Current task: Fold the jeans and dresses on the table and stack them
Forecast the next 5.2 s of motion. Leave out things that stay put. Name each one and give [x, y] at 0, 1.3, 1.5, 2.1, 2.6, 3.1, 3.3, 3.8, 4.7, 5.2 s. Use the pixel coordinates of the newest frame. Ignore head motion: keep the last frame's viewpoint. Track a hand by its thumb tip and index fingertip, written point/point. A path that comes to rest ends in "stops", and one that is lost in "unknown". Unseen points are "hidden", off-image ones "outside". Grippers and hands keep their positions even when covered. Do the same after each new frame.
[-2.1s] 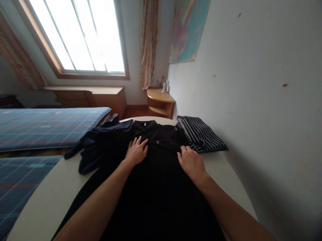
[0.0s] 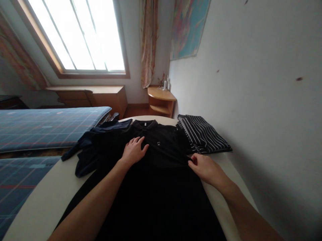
black polo-collar dress: [149, 174] [147, 169] [147, 169] [146, 174] [147, 176] [145, 180] [144, 180] [143, 177] stops
left hand: [147, 145]/[144, 138] [116, 121]/[116, 121] [119, 123]/[118, 123] [153, 143]/[149, 136] [157, 156]/[156, 145] [144, 152]/[145, 146] [151, 159]/[149, 147] [153, 157]/[152, 145] [154, 155]/[153, 144] [153, 154]/[154, 143]
right hand: [190, 160]/[192, 165] [192, 163]/[192, 165] [193, 161]/[192, 164] [161, 171]/[162, 155] [161, 173]/[162, 155] [149, 200]/[150, 170] [158, 169]/[158, 158] [175, 133]/[175, 131] [168, 145]/[166, 130] [189, 126]/[190, 124]

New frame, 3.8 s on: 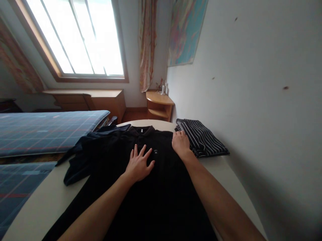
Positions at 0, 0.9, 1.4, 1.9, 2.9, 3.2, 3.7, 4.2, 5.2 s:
black polo-collar dress: [143, 182] [144, 181] [144, 181] [145, 180] [143, 180] [142, 180] [139, 177] [142, 179] [146, 184]
right hand: [174, 137]/[174, 136] [168, 149]/[166, 135] [188, 130]/[189, 128] [171, 136]/[172, 136] [162, 142]/[167, 136] [159, 138]/[161, 132] [151, 133]/[156, 129] [154, 140]/[160, 135] [173, 159]/[172, 151]

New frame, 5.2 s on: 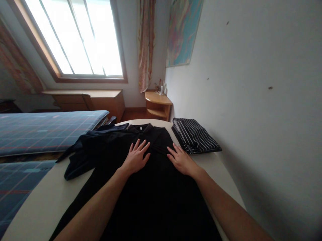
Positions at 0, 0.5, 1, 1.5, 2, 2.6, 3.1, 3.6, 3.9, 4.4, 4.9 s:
black polo-collar dress: [142, 179] [143, 177] [143, 178] [140, 178] [139, 178] [138, 178] [137, 178] [136, 179] [136, 179] [136, 178] [135, 175]
left hand: [150, 154]/[151, 144] [155, 159]/[156, 149] [154, 160]/[157, 150] [153, 157]/[157, 147] [152, 157]/[159, 155] [150, 150]/[152, 151] [145, 150]/[147, 148] [146, 151]/[146, 149] [146, 151]/[147, 149] [144, 152]/[150, 148] [145, 152]/[147, 149]
right hand: [168, 155]/[168, 148] [182, 156]/[179, 150] [182, 150]/[180, 151] [166, 151]/[164, 149] [160, 168]/[159, 161] [153, 177]/[149, 166] [150, 189]/[143, 171] [152, 195]/[144, 178] [154, 213]/[155, 197] [156, 153]/[155, 149] [152, 131]/[157, 129]

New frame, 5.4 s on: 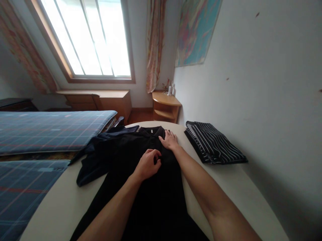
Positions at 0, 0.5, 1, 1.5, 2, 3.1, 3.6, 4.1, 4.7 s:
black polo-collar dress: [148, 183] [149, 184] [154, 183] [160, 180] [161, 194] [156, 198] [156, 200] [155, 198] [158, 198]
left hand: [158, 160]/[161, 157] [161, 158]/[163, 150] [166, 153]/[167, 145] [168, 143]/[168, 140] [169, 168]/[172, 159] outside outside outside outside
right hand: [160, 136]/[165, 131] [165, 141]/[165, 137] [171, 160]/[172, 150] [180, 167]/[177, 163] [206, 225]/[194, 198] [192, 186]/[186, 180] [194, 181]/[190, 178] [195, 180]/[192, 174] [198, 183]/[193, 178]

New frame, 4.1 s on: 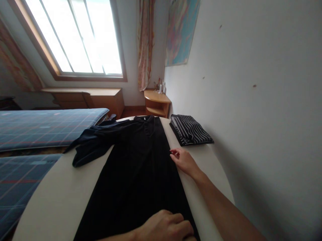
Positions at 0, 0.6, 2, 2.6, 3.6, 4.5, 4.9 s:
black polo-collar dress: [139, 167] [141, 167] [147, 169] [159, 175] [149, 168] [149, 164] [150, 164]
left hand: outside/[189, 240] outside/[190, 207] [149, 169]/[152, 155] [162, 188]/[161, 168] [116, 143]/[105, 138] [114, 141]/[111, 128] [119, 139]/[118, 130]
right hand: [172, 155]/[170, 152] [174, 158]/[171, 155] [160, 166]/[157, 153] [173, 181]/[169, 165] [154, 133]/[156, 129] [130, 160]/[128, 148] [123, 153]/[121, 150]

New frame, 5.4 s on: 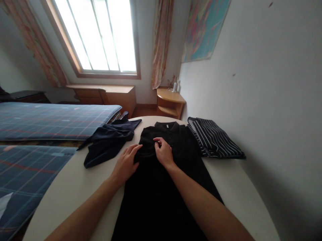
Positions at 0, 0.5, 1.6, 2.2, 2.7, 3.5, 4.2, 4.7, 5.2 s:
black polo-collar dress: [165, 178] [166, 178] [165, 172] [164, 174] [164, 174] [164, 178] [164, 186] [165, 185] [165, 181]
left hand: [135, 160]/[142, 146] [129, 160]/[134, 160] [129, 160]/[135, 159] [129, 161]/[135, 158] [128, 160]/[133, 155] [128, 170]/[127, 157] [126, 168]/[126, 158] [125, 161]/[127, 156] [127, 162]/[125, 164]
right hand: [157, 143]/[154, 140] [158, 148]/[153, 144] [142, 129]/[143, 128] [140, 133]/[147, 126] [142, 131]/[146, 127] [141, 136]/[144, 133] outside/[108, 210] outside unknown

